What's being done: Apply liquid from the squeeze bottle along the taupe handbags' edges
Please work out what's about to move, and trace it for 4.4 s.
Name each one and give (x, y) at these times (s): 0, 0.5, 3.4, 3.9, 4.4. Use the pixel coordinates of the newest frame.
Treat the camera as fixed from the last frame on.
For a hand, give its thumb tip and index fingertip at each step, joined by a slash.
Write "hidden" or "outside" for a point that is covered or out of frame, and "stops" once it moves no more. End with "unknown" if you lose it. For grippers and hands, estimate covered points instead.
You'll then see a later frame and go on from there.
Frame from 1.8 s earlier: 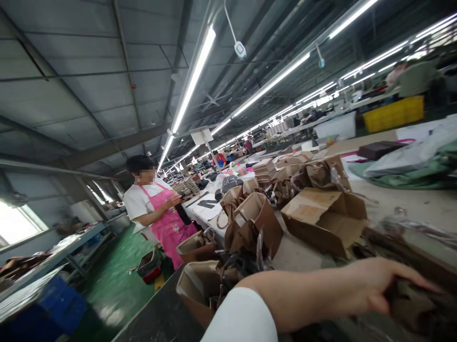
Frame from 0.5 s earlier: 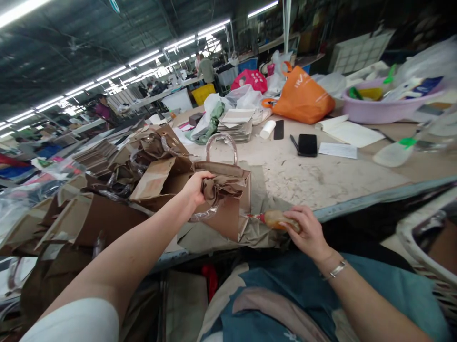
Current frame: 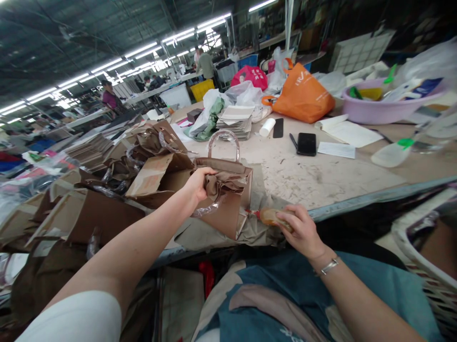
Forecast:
amber squeeze bottle with red nozzle: (273, 218) (273, 216) (276, 217) (279, 210) (279, 213)
right hand: (279, 222)/(278, 216) (280, 221)/(278, 216) (278, 215)/(280, 211) (282, 209)/(285, 205) (281, 212)/(283, 207)

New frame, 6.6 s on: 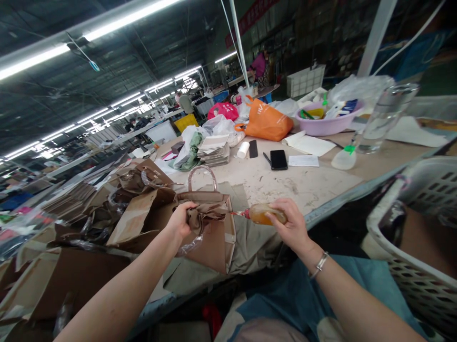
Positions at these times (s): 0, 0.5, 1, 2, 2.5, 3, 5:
taupe handbag with wrapped handles: (209, 229) (211, 230) (211, 230) (212, 233) (212, 231) (209, 233) (188, 192)
amber squeeze bottle with red nozzle: (264, 215) (262, 203) (261, 207) (263, 204) (261, 221) (258, 229) (299, 204)
left hand: (198, 208)/(198, 205) (199, 208)/(200, 205) (199, 207)/(199, 205) (200, 209)/(201, 207) (200, 208)/(201, 206) (199, 209)/(200, 207) (183, 211)/(179, 203)
right hand: (268, 213)/(270, 208) (267, 203)/(270, 198) (266, 207)/(267, 202) (268, 204)/(271, 199) (262, 216)/(264, 212) (260, 226)/(259, 222) (307, 199)/(304, 201)

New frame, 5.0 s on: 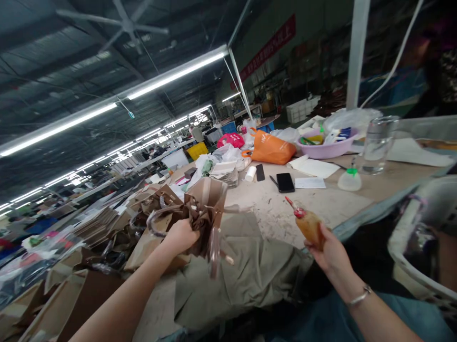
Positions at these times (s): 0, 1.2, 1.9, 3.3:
taupe handbag with wrapped handles: (203, 215) (228, 255) stops
amber squeeze bottle with red nozzle: (309, 227) (294, 291) (290, 293) (298, 283)
left hand: (198, 233)/(195, 226) (219, 284)/(217, 286) stops
right hand: (316, 222)/(314, 223) (296, 287)/(296, 273) (291, 288)/(292, 277) (298, 275)/(301, 267)

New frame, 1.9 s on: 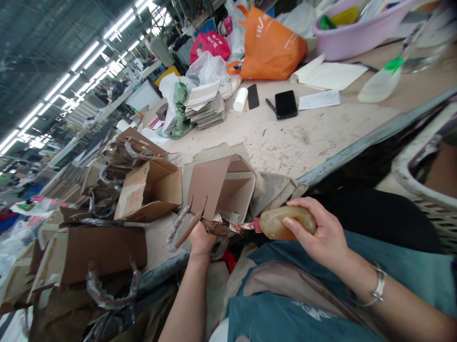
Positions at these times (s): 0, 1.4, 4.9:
amber squeeze bottle with red nozzle: (284, 222) (294, 212) hidden
right hand: (286, 218)/(288, 208) (295, 205)/(299, 197) unknown

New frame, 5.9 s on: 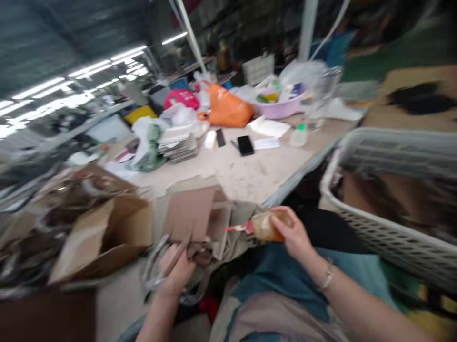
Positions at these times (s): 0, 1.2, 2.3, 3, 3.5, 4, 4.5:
amber squeeze bottle with red nozzle: (268, 226) (251, 246) (252, 220) (252, 216) (252, 214) (251, 215) (253, 218)
left hand: (203, 239)/(199, 232) (183, 258)/(182, 257) (184, 254)/(183, 253) (180, 256)/(181, 253) (174, 259)/(176, 259) (170, 261)/(174, 256) (163, 263)/(167, 261)
right hand: (269, 219)/(271, 215) (253, 247)/(252, 234) (254, 217)/(257, 210) (254, 216)/(256, 208) (254, 212)/(255, 204) (254, 213)/(256, 207) (255, 215)/(257, 208)

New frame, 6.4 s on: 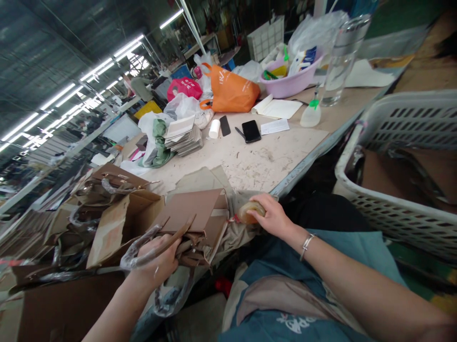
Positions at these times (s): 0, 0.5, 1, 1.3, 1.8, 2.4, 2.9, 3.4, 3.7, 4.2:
taupe handbag with wrapped handles: (193, 225) (185, 219) (193, 210) (193, 203) (194, 203) (194, 202) stops
amber squeeze bottle with red nozzle: (250, 213) (248, 198) (243, 207) (243, 206) (245, 210) (244, 198) (242, 193) (244, 198) stops
left hand: (170, 252)/(178, 246) (163, 227)/(163, 231) (174, 210)/(171, 214) (177, 203)/(174, 207) (183, 202)/(177, 205) (180, 199)/(179, 202) stops
right hand: (250, 210)/(250, 203) (247, 195)/(247, 186) (242, 204)/(242, 196) (244, 206)/(242, 198) (246, 210)/(242, 201) (245, 198)/(245, 190) (244, 193)/(244, 186) stops

